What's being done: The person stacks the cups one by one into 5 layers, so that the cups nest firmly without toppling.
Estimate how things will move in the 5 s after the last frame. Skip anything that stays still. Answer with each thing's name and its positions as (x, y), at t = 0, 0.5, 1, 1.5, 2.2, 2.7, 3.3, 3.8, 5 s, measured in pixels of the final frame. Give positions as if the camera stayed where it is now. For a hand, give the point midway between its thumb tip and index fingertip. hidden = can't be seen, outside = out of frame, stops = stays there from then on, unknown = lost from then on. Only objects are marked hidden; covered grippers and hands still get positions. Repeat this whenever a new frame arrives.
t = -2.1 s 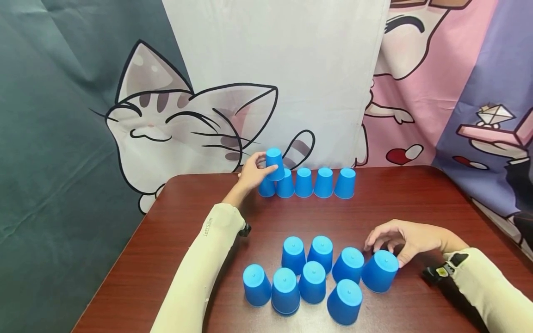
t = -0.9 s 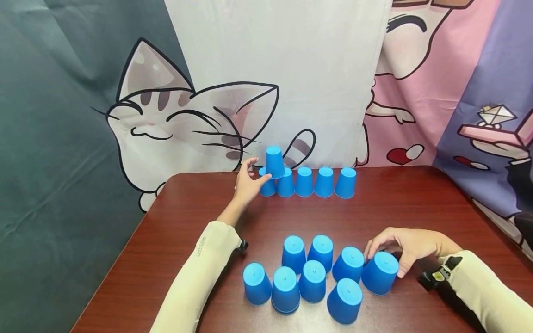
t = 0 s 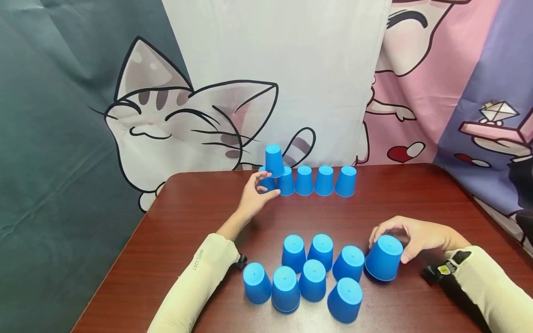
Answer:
blue plastic cup: (384, 258) (380, 241) (368, 223) (357, 212) (347, 200) (340, 191) (326, 181) (313, 175) (299, 158)
blue plastic cup: (294, 253) (294, 253) (294, 253) (294, 253) (294, 253) (295, 248) (297, 233) (290, 214) (295, 220)
left hand: (272, 181) (278, 188) (290, 206) (297, 236) (298, 248) (299, 245) (300, 227) (294, 205) (300, 211)
right hand: (388, 252) (382, 233) (375, 216) (363, 206) (351, 194) (344, 186) (330, 177) (317, 170) (304, 151)

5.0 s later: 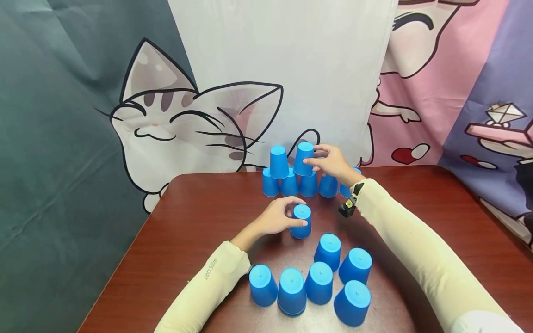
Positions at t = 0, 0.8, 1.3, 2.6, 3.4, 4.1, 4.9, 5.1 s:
blue plastic cup: (301, 222) (303, 222) (303, 222) (303, 222) (305, 221) (320, 210) (340, 193) (341, 194)
blue plastic cup: (291, 290) (291, 290) (291, 290) (291, 290) (292, 290) (291, 281) (293, 258) (294, 249)
left hand: (306, 213) (304, 211) (295, 210) (295, 267) (294, 280) (292, 273) (294, 247) (295, 236)
right hand: (309, 152) (306, 154) (309, 157) (306, 209) (308, 214) (325, 202) (346, 184) (348, 184)

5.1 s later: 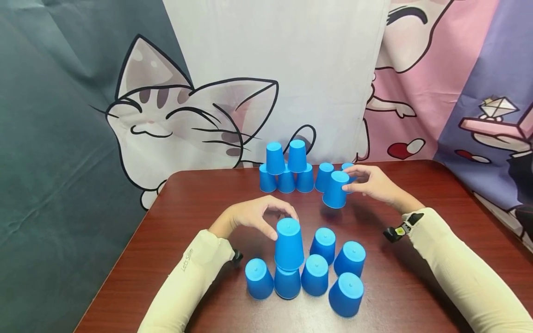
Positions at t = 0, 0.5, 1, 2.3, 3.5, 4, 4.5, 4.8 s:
blue plastic cup: (336, 190) (339, 189) (343, 188) (348, 189) (349, 191) (350, 190) (349, 188) (350, 185)
blue plastic cup: (289, 243) (311, 199) (317, 174) (324, 158) (322, 156) (320, 155) stops
left hand: (289, 231) (306, 189) (314, 163) (324, 150) (321, 146) (318, 146) (315, 149) (306, 151)
right hand: (343, 180) (346, 179) (350, 178) (355, 179) (357, 180) (357, 180) (357, 177) (359, 174)

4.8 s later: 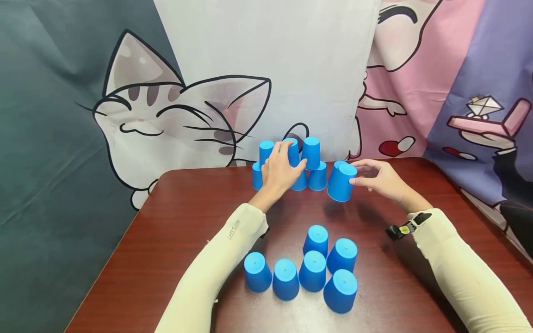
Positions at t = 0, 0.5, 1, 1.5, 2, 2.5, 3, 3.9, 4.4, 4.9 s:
blue plastic cup: (342, 183) (343, 173) (344, 162) (336, 155) (330, 153) stops
left hand: (299, 150) (293, 157) (291, 165) (290, 170) (291, 173) (292, 179) (287, 187) (279, 221) (267, 245) (259, 260)
right hand: (351, 172) (353, 163) (353, 153) (345, 146) (338, 144) (343, 148) (347, 160) (340, 211) (347, 240) (346, 249)

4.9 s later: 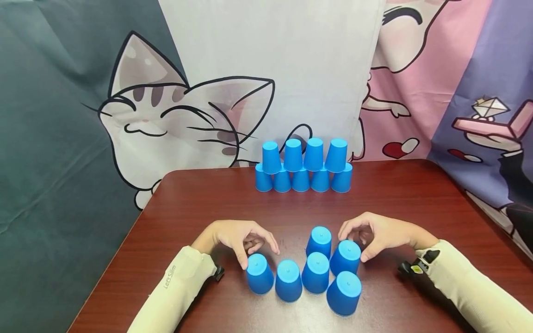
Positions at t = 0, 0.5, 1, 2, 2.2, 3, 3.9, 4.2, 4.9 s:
blue plastic cup: (260, 274) (259, 274) (260, 266) (270, 227) (271, 222) (272, 193) (277, 161) (279, 145) (282, 129)
blue plastic cup: (346, 257) (347, 259) (349, 255) (344, 230) (344, 225) (340, 194) (336, 169) (335, 170) (335, 175)
left hand: (262, 261) (258, 269) (259, 262) (270, 218) (269, 212) (270, 183) (274, 148) (275, 132) (278, 116)
right hand: (350, 250) (350, 255) (352, 251) (349, 221) (348, 217) (346, 185) (343, 160) (343, 159) (341, 165)

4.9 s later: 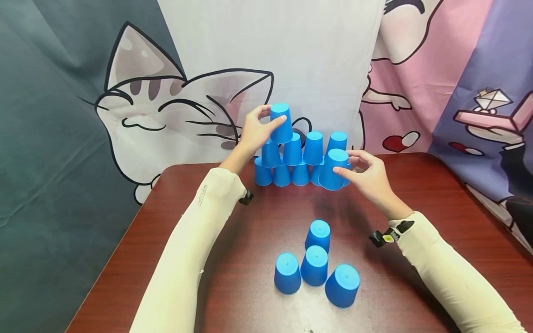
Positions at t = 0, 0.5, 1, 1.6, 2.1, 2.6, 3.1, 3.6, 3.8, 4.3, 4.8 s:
blue plastic cup: (334, 169) (333, 172) (333, 173) (338, 169) (338, 154) (335, 150) (326, 137) (314, 126) (310, 123) (304, 122) (303, 122)
left hand: (277, 110) (277, 111) (275, 115) (275, 123) (263, 131) (266, 146) (268, 154) (270, 157) (270, 159) stops
right hand: (341, 159) (339, 162) (340, 163) (343, 159) (343, 144) (339, 138) (331, 125) (319, 114) (316, 111) (309, 110) (308, 113)

